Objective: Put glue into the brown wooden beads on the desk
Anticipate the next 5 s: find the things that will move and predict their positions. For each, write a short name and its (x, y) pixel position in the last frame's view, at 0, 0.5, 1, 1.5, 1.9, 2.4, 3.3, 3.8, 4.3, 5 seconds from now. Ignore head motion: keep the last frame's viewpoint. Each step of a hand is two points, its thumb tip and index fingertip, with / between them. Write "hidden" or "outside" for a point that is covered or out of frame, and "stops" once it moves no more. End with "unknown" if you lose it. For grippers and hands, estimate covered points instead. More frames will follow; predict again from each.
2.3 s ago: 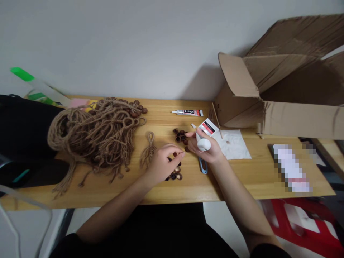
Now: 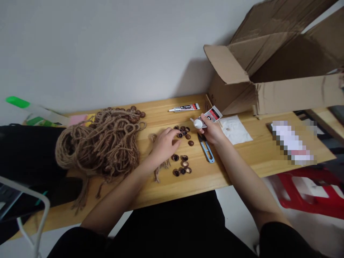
brown wooden bead: (180, 135) (179, 136) (180, 138) (180, 140) stops
left hand: (178, 140)/(181, 134) (179, 139)/(181, 132) (179, 140)/(182, 135) (183, 143)/(182, 138) (182, 143)/(183, 136) (182, 142)/(182, 137) (183, 141)/(182, 141) (182, 144)/(185, 140) (182, 144)/(184, 140) (183, 143)/(181, 139)

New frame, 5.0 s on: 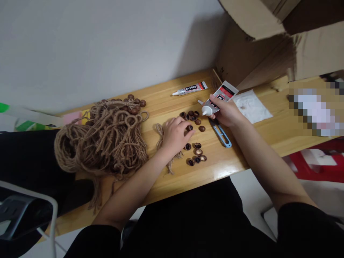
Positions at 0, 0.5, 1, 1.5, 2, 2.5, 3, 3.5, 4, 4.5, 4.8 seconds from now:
large B-7000 glue tube: (220, 99) (221, 99) (223, 110) (212, 117) (209, 120) (209, 120) (209, 120) (207, 122) stops
left hand: (193, 130)/(191, 126) (196, 130)/(192, 126) (197, 133)/(192, 130) (198, 133)/(192, 130) (198, 133)/(192, 130) (197, 132)/(192, 130) (198, 132)/(191, 132) stops
right hand: (209, 94)/(210, 104) (211, 94)/(211, 106) (216, 100)/(219, 113) (209, 110)/(216, 122) (206, 113)/(213, 122) (206, 113)/(211, 122) (205, 114)/(212, 122) (205, 116)/(207, 123) (204, 119)/(205, 121) (205, 122)/(204, 121) (206, 122)/(204, 120)

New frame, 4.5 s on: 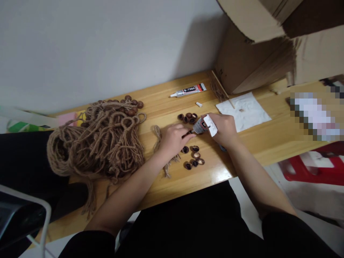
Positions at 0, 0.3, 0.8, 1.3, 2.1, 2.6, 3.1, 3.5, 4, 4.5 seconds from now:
right hand: (203, 125)/(202, 123) (204, 125)/(203, 123) (204, 125)/(202, 123) (205, 123)/(203, 123) (205, 122)/(203, 123) (205, 122)/(203, 123) (205, 122)/(203, 123) (205, 123)/(203, 124) (205, 121)/(203, 123) (206, 118)/(203, 121)

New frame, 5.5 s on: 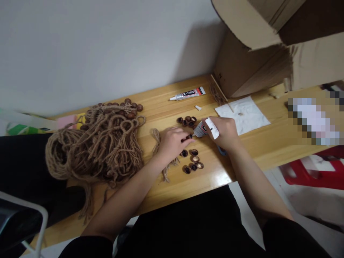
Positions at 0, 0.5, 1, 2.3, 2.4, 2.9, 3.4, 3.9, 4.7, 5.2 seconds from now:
large B-7000 glue tube: (206, 128) (206, 129) (205, 129) (204, 129) (204, 129) (204, 129) (210, 126) (228, 115) (229, 113) (230, 113)
brown wooden bead: (190, 136) (190, 137) (190, 136) (190, 136) (189, 136) (190, 136) (190, 137) (193, 143) (193, 146) (193, 148)
left hand: (195, 139)/(189, 140) (195, 140)/(189, 139) (195, 140)/(190, 138) (194, 140)/(190, 139) (194, 139)/(189, 140) (194, 140)/(189, 139) (194, 140)/(191, 136) (197, 148)/(195, 143) (198, 144)/(197, 128) (198, 141)/(195, 138)
right hand: (203, 124)/(203, 127) (202, 124)/(204, 129) (203, 124)/(204, 128) (203, 124)/(202, 127) (203, 125)/(202, 128) (203, 126)/(203, 129) (207, 121)/(211, 128) (219, 104)/(223, 117) stops

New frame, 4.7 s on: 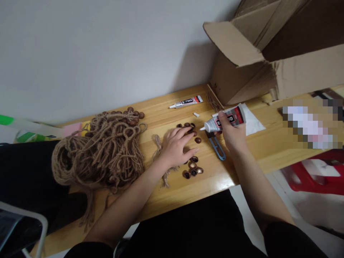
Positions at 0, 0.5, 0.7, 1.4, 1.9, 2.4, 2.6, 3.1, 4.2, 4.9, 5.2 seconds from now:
large B-7000 glue tube: (225, 120) (225, 120) (217, 124) (212, 126) (221, 122) (221, 121) (223, 121) (204, 132) stops
brown wooden bead: (194, 134) (194, 134) (194, 134) (189, 140) (189, 142) (189, 144) (189, 143) (188, 141) stops
left hand: (197, 149)/(196, 134) (196, 146)/(193, 144) (190, 143)/(191, 143) (188, 143)/(190, 138) (192, 145)/(192, 140) (192, 146)/(193, 142) (191, 145)/(193, 141) (189, 144)/(192, 134) (192, 144)/(188, 140) (190, 143)/(188, 140) (189, 142)/(189, 140)
right hand: (217, 111)/(220, 122) (215, 112)/(220, 123) (206, 119)/(209, 132) (202, 122)/(206, 133) (210, 116)/(212, 129) (211, 116)/(214, 129) (212, 115)/(215, 127) (201, 126)/(204, 134) (201, 129)/(202, 134) (201, 129)/(202, 135) (202, 128)/(205, 135)

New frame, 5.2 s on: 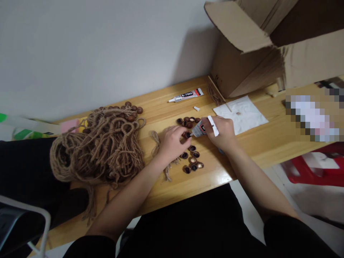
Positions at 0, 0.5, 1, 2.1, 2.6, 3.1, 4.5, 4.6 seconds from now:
right hand: (203, 122)/(206, 129) (204, 121)/(205, 128) (201, 127)/(199, 126) (201, 127)/(200, 127) (199, 126)/(201, 130) (201, 127)/(200, 127) stops

